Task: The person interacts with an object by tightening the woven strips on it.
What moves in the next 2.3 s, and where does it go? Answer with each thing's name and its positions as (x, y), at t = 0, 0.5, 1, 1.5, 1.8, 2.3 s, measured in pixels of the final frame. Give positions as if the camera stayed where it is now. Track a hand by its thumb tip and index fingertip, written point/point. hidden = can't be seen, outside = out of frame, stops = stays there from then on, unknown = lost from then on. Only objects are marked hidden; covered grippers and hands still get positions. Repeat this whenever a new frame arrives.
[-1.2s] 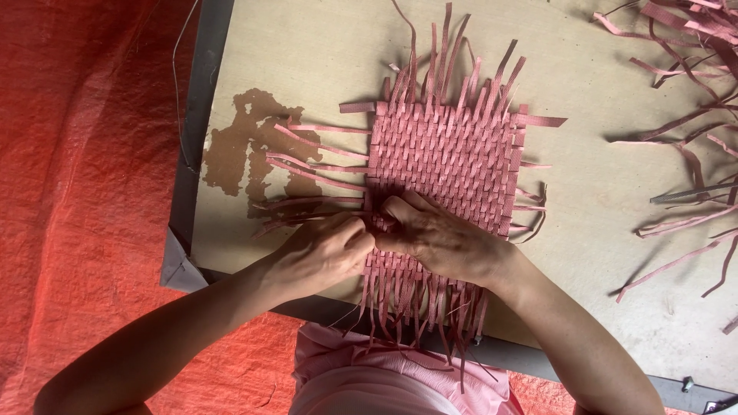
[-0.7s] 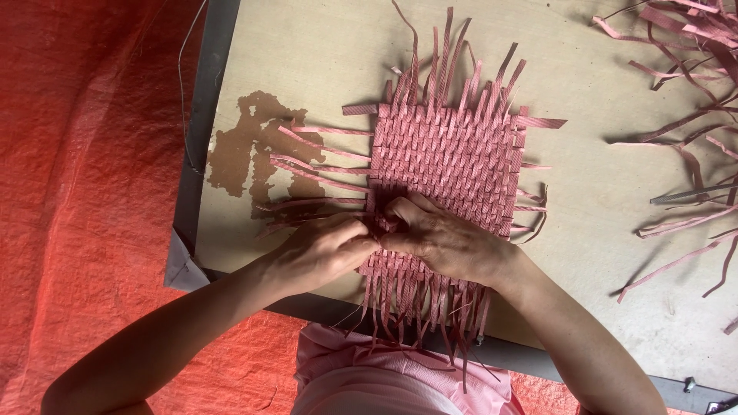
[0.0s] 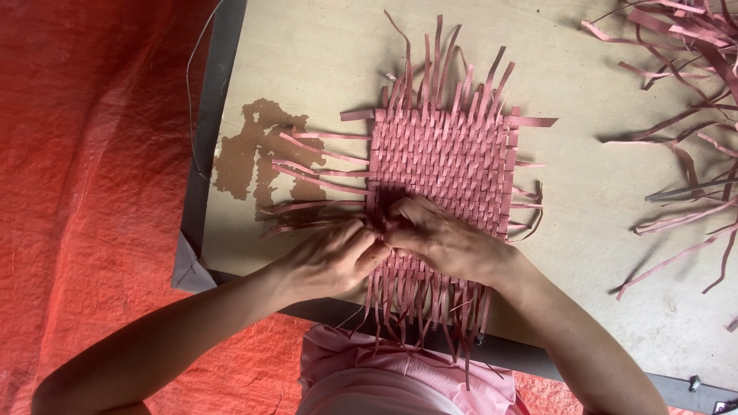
left hand: (378, 252)/(385, 248) (360, 251)/(369, 250) (367, 243)/(381, 239) (351, 243)/(359, 237) (354, 244)/(363, 240) (348, 248)/(353, 246)
right hand: (397, 250)/(378, 249) (407, 254)/(408, 241) (410, 247)/(409, 244) (410, 248)/(407, 242) (408, 246)/(407, 240) (415, 243)/(409, 239)

